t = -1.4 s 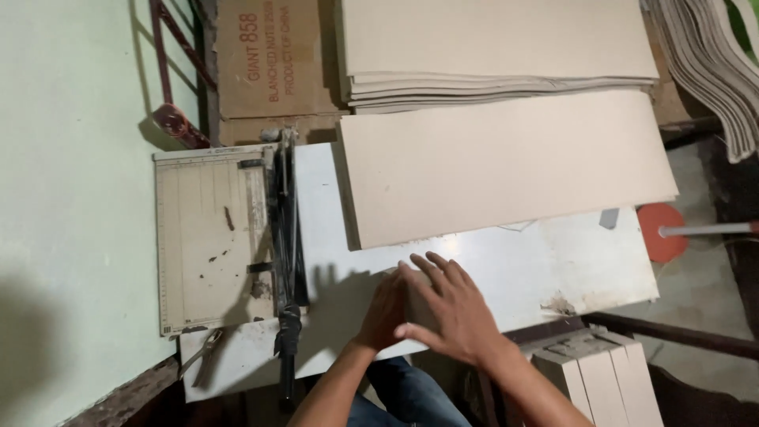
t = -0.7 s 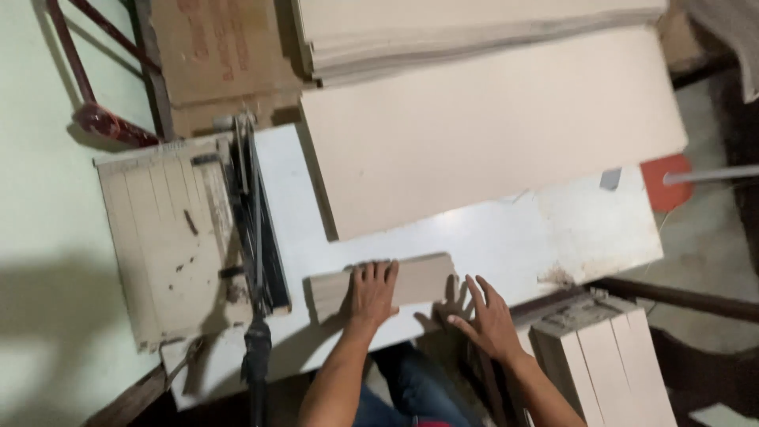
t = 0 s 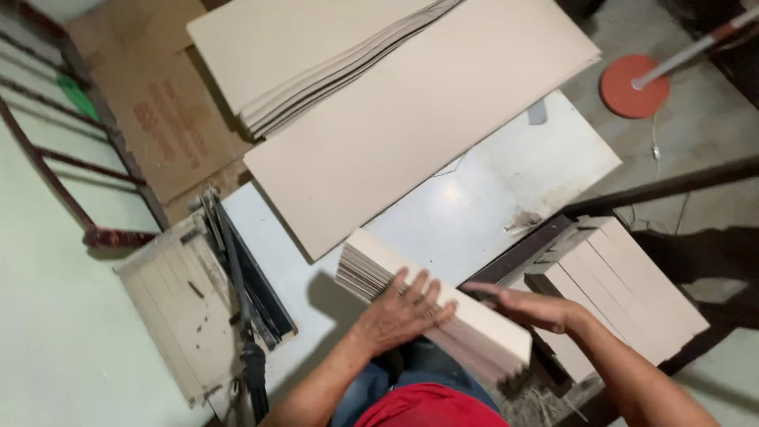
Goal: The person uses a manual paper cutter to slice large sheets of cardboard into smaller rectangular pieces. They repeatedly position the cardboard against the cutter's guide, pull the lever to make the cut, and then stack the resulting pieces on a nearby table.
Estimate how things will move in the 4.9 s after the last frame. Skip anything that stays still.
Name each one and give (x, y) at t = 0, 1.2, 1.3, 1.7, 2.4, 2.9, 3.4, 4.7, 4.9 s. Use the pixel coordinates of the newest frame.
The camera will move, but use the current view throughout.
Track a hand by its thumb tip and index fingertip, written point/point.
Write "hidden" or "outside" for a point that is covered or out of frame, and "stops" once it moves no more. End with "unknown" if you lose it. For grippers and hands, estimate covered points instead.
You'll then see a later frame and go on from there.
bundle of cardboard strips: (433, 311) (498, 411) (502, 396) (515, 358) (522, 331) (519, 333) (524, 336) (520, 331) (538, 332)
left hand: (432, 312)/(451, 306) (525, 408)/(513, 387) (532, 396)/(516, 375) (580, 350)/(539, 333) (587, 317)/(545, 311) (591, 281)/(555, 288) (585, 274)/(566, 281) (566, 271)/(557, 279) (571, 274)/(539, 285)
right hand: (500, 300)/(463, 292) outside outside outside/(634, 415) (637, 374)/(649, 380) (619, 377)/(609, 381) (644, 369)/(623, 380) (652, 399)/(606, 383) (669, 407)/(624, 401)

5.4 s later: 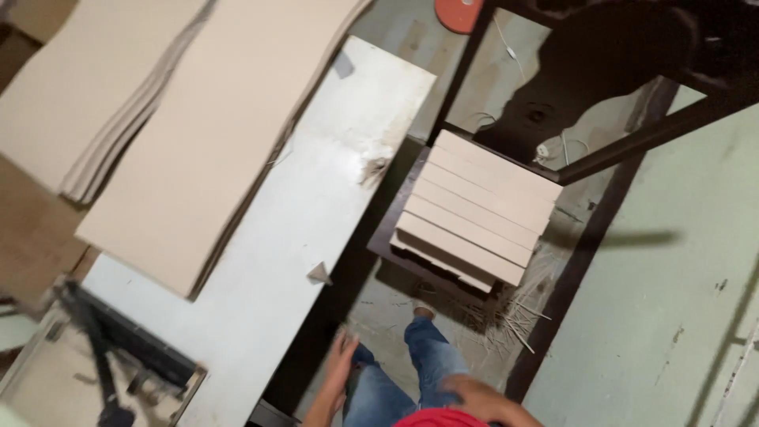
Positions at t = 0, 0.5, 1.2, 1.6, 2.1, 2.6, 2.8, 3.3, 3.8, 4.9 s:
large cardboard sheet: (225, 125) (225, 125) (225, 125) (225, 125) (225, 125) (225, 125) (211, 102) (179, 97) (188, 103) (165, 105)
left hand: (355, 334)/(344, 330) outside outside outside (173, 288)/(161, 303) (188, 286)/(190, 297) (171, 286)/(175, 297) (115, 290)/(111, 285) (154, 283)/(161, 282) (107, 277)/(122, 278)
right hand: (444, 405)/(438, 388) (399, 415)/(403, 417) (358, 336)/(370, 316) (270, 264)/(275, 249) (238, 240)/(224, 213) (231, 240)/(235, 220) (229, 241)/(235, 220) (192, 216)/(215, 219) (171, 219)/(177, 222) (191, 228)/(200, 237)

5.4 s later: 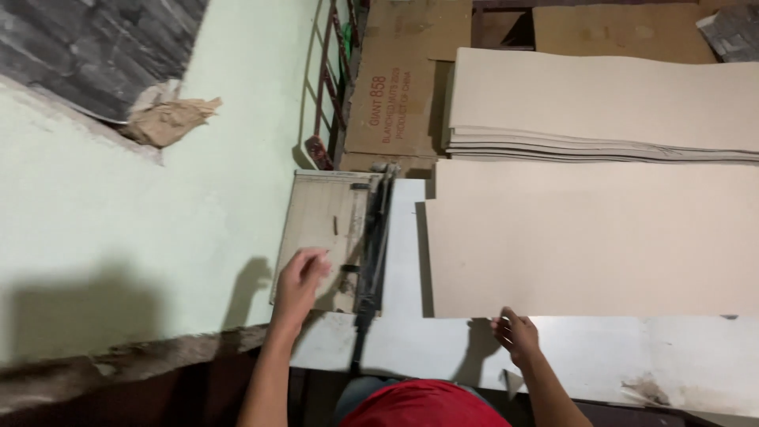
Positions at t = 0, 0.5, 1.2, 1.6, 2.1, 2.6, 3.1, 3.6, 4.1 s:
large cardboard sheet: (605, 255) (541, 253) (541, 253) (541, 253) (563, 252) (532, 274) (516, 249) (499, 231) (498, 233)
left hand: (325, 260)/(330, 261) (295, 336)/(298, 337) (296, 332)/(296, 327) (292, 334)/(291, 330) (295, 336)/(296, 331) (301, 331)/(303, 326) (335, 275)/(337, 263) (368, 264)/(369, 229) (365, 277)/(369, 236)
right hand: (504, 308)/(506, 316) (417, 321)/(420, 316) (380, 261)/(388, 246) (469, 311)/(479, 322) (476, 301)/(478, 310) (416, 329)/(417, 335) (408, 294)/(408, 308) (410, 281)/(405, 294) (385, 286)/(385, 303)

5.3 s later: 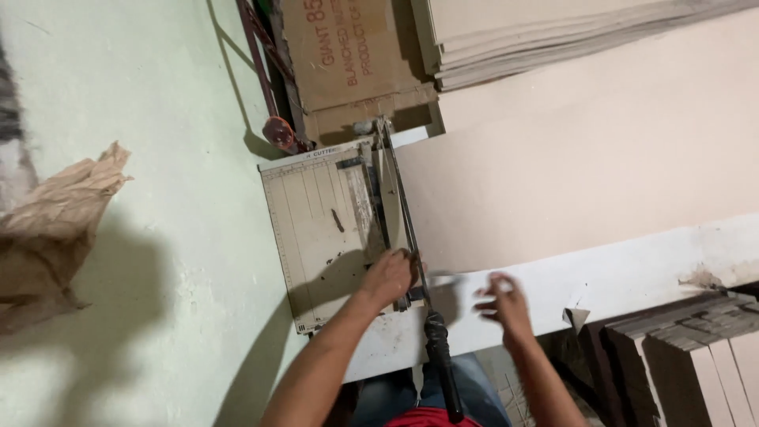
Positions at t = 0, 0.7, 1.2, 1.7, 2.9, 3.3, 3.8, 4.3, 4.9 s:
large cardboard sheet: (593, 180) (589, 201) (573, 194) (567, 189) (567, 173) (576, 186) (569, 194) (564, 182) (569, 181)
narrow cardboard strip: (393, 219) (372, 245) (322, 233) (319, 228) (319, 228) (319, 228) hidden hidden hidden
narrow cardboard strip: hidden hidden hidden hidden (396, 214) (342, 240) (319, 222) stops
left hand: (403, 275)/(402, 277) (376, 321)/(374, 325) (336, 303)/(344, 296) (399, 259)/(389, 221) (418, 252)/(408, 226) (367, 303)/(368, 304) (391, 263)/(386, 231) (401, 268)/(392, 215) (410, 249)/(395, 211)
right hand: (492, 276)/(496, 276) (496, 273)/(496, 285) (494, 270)/(492, 282) (485, 261)/(480, 272) (439, 329)/(444, 299) (508, 256)/(520, 269) (482, 269)/(483, 281) (441, 302)/(442, 292) (427, 345)/(448, 303)

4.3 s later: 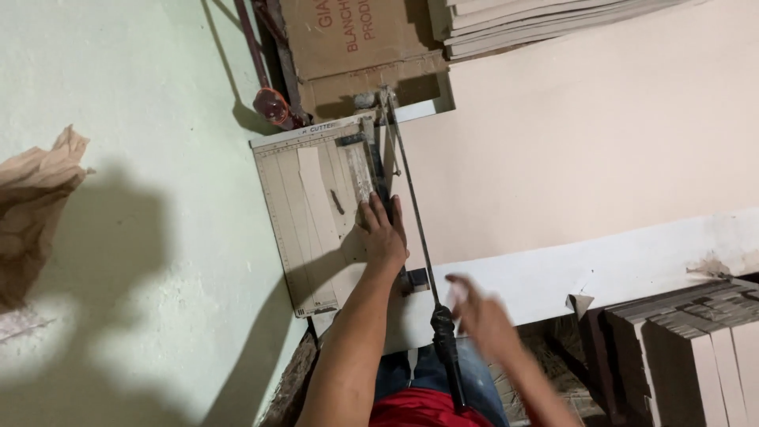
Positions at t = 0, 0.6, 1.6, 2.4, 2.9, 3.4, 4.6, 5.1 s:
large cardboard sheet: (587, 166) (592, 165) (584, 174) (595, 163) (595, 163) (592, 185) (599, 163) (599, 163)
paper cutter lever with black handle: (442, 323) (440, 321) (444, 319) (435, 301) (445, 314) (445, 314) (437, 301) (446, 315)
narrow cardboard strip: hidden (404, 202) (306, 216) stops
narrow cardboard strip: hidden hidden hidden (402, 195) (394, 211) (327, 205) stops
narrow cardboard strip: hidden hidden hidden hidden hidden hidden (401, 193) (376, 211)
left hand: (403, 251)/(395, 196) (414, 233)/(399, 192) (405, 246)/(398, 200) (407, 251)/(396, 196) (414, 271)/(411, 279) (360, 257)/(370, 248) (409, 254)/(397, 197) (400, 280)/(398, 283)
right hand: (446, 291)/(446, 279) (431, 336)/(453, 292) (479, 249)/(473, 260) (431, 327)/(442, 288) (500, 265)/(495, 265) (503, 264)/(503, 278) (429, 322)/(443, 289) (514, 246)/(527, 256)

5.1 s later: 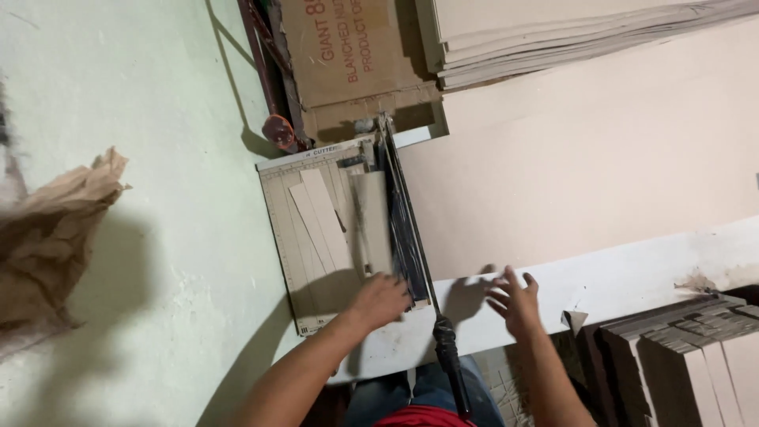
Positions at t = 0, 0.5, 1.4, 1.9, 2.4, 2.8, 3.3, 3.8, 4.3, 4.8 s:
large cardboard sheet: (587, 187) (566, 197) (576, 188) (576, 188) (576, 188) (576, 188) (576, 188) (576, 188) (569, 191) (554, 208)
paper cutter lever with black handle: (444, 332) (444, 332) (438, 316) (436, 314) (441, 340) stops
narrow cardboard strip: (375, 231) (328, 225) (328, 225) (328, 225) (328, 225) hidden hidden hidden hidden hidden
narrow cardboard strip: hidden hidden (402, 215) (398, 210) (393, 241) (326, 235) (330, 270) stops
left hand: (398, 298)/(396, 301) (383, 266)/(383, 237) (408, 272)/(396, 219) (410, 273)/(397, 219) (411, 315)/(406, 319) (352, 300)/(355, 295) (455, 357)/(468, 341) (616, 143)/(645, 159) (386, 424)/outside (351, 237)/(352, 231)
right hand: (507, 264)/(520, 274) (486, 273)/(485, 281) (433, 337)/(442, 303) (428, 345)/(440, 305) (432, 296)/(430, 280) (431, 312)/(430, 290) (500, 293)/(499, 289) (514, 270)/(502, 269) (524, 256)/(515, 268) (493, 278)/(491, 291)

